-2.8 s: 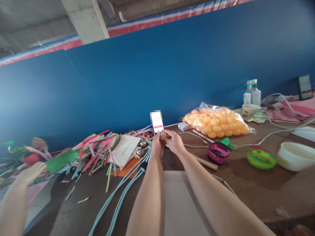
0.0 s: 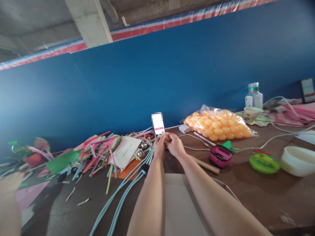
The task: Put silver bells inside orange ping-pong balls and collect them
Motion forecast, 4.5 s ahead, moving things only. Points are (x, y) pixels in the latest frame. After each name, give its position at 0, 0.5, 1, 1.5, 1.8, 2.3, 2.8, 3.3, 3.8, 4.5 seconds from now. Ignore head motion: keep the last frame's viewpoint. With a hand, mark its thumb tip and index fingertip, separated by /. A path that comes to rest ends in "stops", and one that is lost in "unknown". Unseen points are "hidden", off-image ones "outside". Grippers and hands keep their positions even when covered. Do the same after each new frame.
left hand: (164, 132)/(167, 136) (157, 131)/(165, 131) (159, 131)/(164, 131) (160, 132)/(164, 132) (164, 133)/(165, 135) (165, 133)/(166, 135) (166, 133)/(167, 136) (165, 133)/(167, 134) (167, 133)/(168, 135) (163, 133)/(167, 133)

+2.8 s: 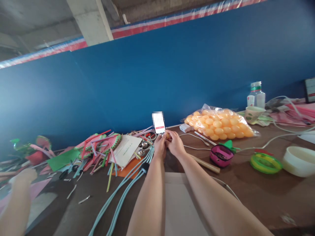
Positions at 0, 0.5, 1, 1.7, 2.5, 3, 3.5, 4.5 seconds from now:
left hand: (166, 132)/(167, 135) (166, 132)/(168, 133) (167, 132)/(169, 134) (164, 132)/(167, 132) (161, 133)/(163, 134) stops
right hand: (166, 140)/(164, 131) (166, 139)/(165, 131) (166, 138)/(165, 131) (166, 138)/(165, 131) (167, 139)/(168, 129) (179, 127)/(178, 121) (227, 149)/(229, 153) (226, 154)/(223, 158)

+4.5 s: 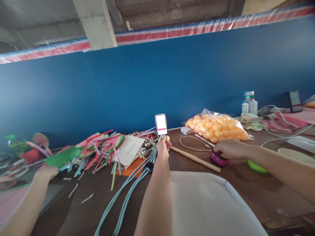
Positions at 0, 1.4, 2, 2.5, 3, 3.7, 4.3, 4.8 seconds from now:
right hand: (226, 154)/(224, 158) (170, 135)/(171, 135) (169, 134)/(172, 137) (167, 137)/(169, 138) stops

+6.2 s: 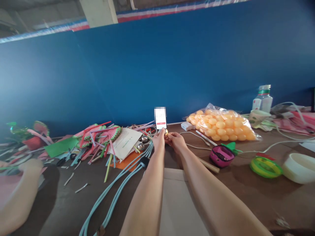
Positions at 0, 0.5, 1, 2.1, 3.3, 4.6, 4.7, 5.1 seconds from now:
wooden-handled hammer: (200, 161) (200, 161) (200, 161) (194, 149) (189, 145) (189, 145) stops
left hand: (164, 127)/(166, 131) (163, 128)/(163, 129) (164, 129)/(164, 129) (157, 131)/(159, 132) stops
right hand: (166, 134)/(169, 135) (164, 133)/(167, 132) (165, 133)/(166, 133) (176, 139)/(175, 134) (172, 135)/(170, 131) stops

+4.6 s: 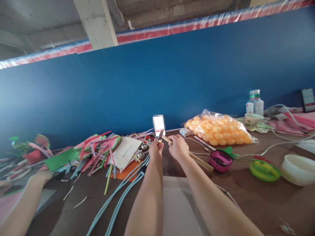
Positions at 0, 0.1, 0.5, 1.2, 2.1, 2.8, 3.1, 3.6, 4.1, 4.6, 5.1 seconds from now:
orange ping-pong ball with silver bell: (159, 142) (159, 142) (160, 142) (159, 141) (159, 141) (159, 140) (159, 139) (159, 139) (159, 139) (158, 136) (156, 136)
left hand: (155, 139)/(157, 139) (155, 139)/(157, 139) (155, 139)/(157, 139) (156, 139)/(156, 139) (156, 139)/(156, 139) (153, 139)/(155, 139) (154, 138)/(155, 137) (157, 137)/(155, 135) (158, 137)/(156, 134) (157, 135)/(155, 132) (157, 134)/(155, 132)
right hand: (171, 142)/(168, 139) (171, 142)/(169, 138) (171, 143)/(169, 139) (171, 142)/(168, 139) (171, 142)/(168, 138) (172, 141)/(170, 137) (171, 140)/(169, 135) (172, 140)/(169, 137) (172, 139)/(170, 134) (173, 135)/(170, 129) (171, 138)/(168, 133)

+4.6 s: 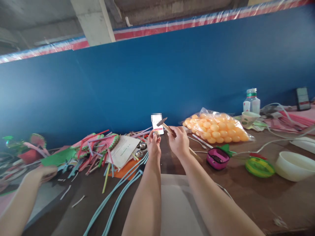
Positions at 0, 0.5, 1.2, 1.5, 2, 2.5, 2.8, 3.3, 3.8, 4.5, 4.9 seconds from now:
wooden-handled hammer: (183, 144) (183, 145) (187, 148) (190, 157) (191, 159) (194, 157) stops
orange ping-pong ball with silver bell: (156, 134) (155, 134) (155, 135) (155, 134) (158, 134) (165, 132) (169, 131) (179, 135) (181, 140) (179, 137) (178, 136)
left hand: (155, 133)/(154, 130) (155, 132)/(153, 130) (150, 134)/(152, 131) (151, 134)/(152, 130) (157, 133)/(155, 131) (164, 133)/(163, 129) (167, 132)/(166, 125) (176, 140)/(173, 123) (174, 145)/(177, 127) (177, 138)/(178, 126) (176, 137)/(178, 126)
right hand: (171, 133)/(168, 127) (169, 136)/(166, 131) (173, 137)/(170, 133) (173, 147)/(171, 145) (174, 151)/(170, 149) (170, 133)/(167, 131) (172, 132)/(168, 127) (187, 139)/(178, 128) (191, 142)/(180, 132) (187, 139)/(177, 130) (184, 137)/(177, 130)

